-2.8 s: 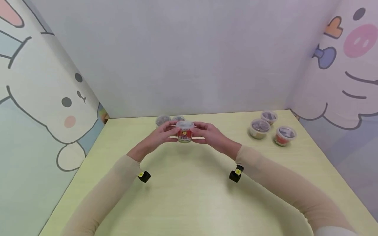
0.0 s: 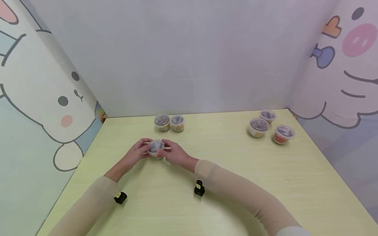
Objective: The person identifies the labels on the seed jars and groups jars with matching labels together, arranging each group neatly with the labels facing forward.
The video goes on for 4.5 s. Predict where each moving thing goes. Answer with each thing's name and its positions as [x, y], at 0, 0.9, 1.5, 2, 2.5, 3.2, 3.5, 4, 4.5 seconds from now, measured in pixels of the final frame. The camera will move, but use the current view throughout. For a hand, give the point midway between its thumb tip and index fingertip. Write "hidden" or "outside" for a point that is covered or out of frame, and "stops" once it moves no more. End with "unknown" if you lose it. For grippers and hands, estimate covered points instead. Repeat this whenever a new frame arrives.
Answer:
left hand: [150, 143] [168, 138] [212, 134] [253, 136] [273, 141] [281, 133] stops
right hand: [158, 146] [183, 143] [237, 134] [280, 122] [289, 127] [289, 132] stops

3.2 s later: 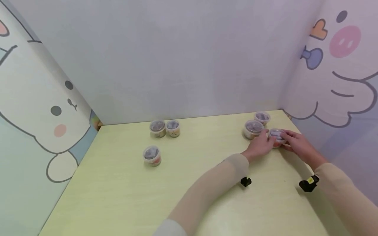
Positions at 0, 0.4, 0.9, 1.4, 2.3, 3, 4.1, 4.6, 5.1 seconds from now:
red-label seed jar: [277, 138] [278, 138] [277, 138] [277, 138] [263, 130] [230, 120] [201, 121] [199, 123] [198, 123]
left hand: [275, 133] [276, 134] [275, 134] [275, 134] [261, 121] [227, 110] [195, 112] [193, 114] [192, 114]

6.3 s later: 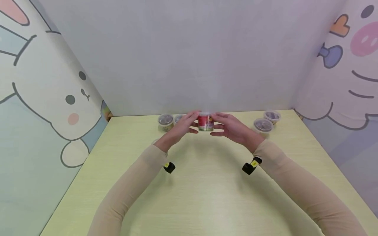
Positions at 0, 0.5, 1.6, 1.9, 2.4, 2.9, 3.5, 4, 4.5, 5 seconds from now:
red-label seed jar: [206, 121] [200, 123] [189, 127] [185, 130] [179, 140] [180, 142] [180, 145] stops
left hand: [201, 112] [195, 113] [183, 120] [178, 125] [175, 140] [176, 144] [176, 146] stops
right hand: [210, 116] [207, 116] [194, 122] [189, 125] [181, 136] [182, 140] [182, 142] stops

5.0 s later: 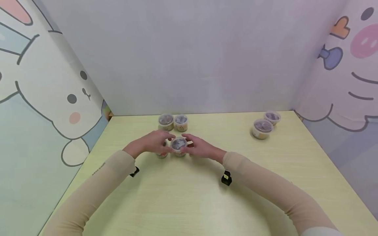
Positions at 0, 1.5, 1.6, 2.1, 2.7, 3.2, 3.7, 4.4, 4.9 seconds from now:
yellow-label seed jar: [262, 129] [262, 129] [262, 129] [262, 129] [263, 129] [263, 129] [262, 129] [247, 122] [224, 114]
left hand: [174, 146] [234, 129] [238, 128] [253, 128] [257, 125] [258, 126] [258, 127] [243, 119] [219, 110]
right hand: [181, 143] [265, 120] [268, 120] [273, 126] [272, 129] [273, 131] [272, 131] [257, 120] [234, 111]

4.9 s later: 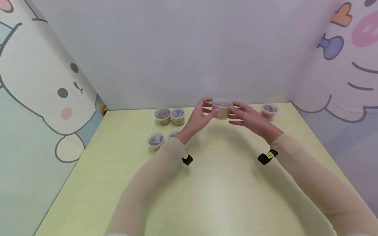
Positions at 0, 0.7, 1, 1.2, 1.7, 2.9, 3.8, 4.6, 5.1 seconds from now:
yellow-label seed jar: [221, 108] [205, 111] [204, 113] [203, 113] [203, 113] [200, 115] [197, 106] [195, 112] [194, 117]
left hand: [216, 104] [200, 105] [198, 107] [197, 108] [194, 104] [192, 105] [191, 99] [190, 109] [190, 113]
right hand: [232, 104] [214, 106] [211, 107] [211, 107] [210, 107] [209, 109] [205, 98] [201, 106] [201, 110]

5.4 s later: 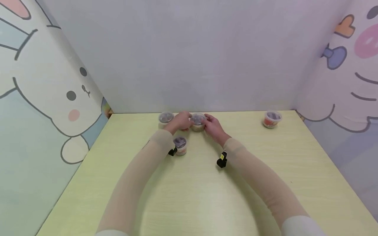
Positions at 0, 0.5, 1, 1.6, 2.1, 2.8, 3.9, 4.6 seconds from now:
red-label seed jar: [272, 119] [272, 119] [272, 119] [271, 119] [271, 120] [264, 127] [261, 130] [241, 129]
left hand: [193, 120] [193, 119] [197, 116] [233, 119] [250, 122] [259, 124] [257, 131] [239, 124]
right hand: [203, 117] [204, 117] [213, 117] [272, 104] [282, 116] [268, 120] [265, 124] [246, 122]

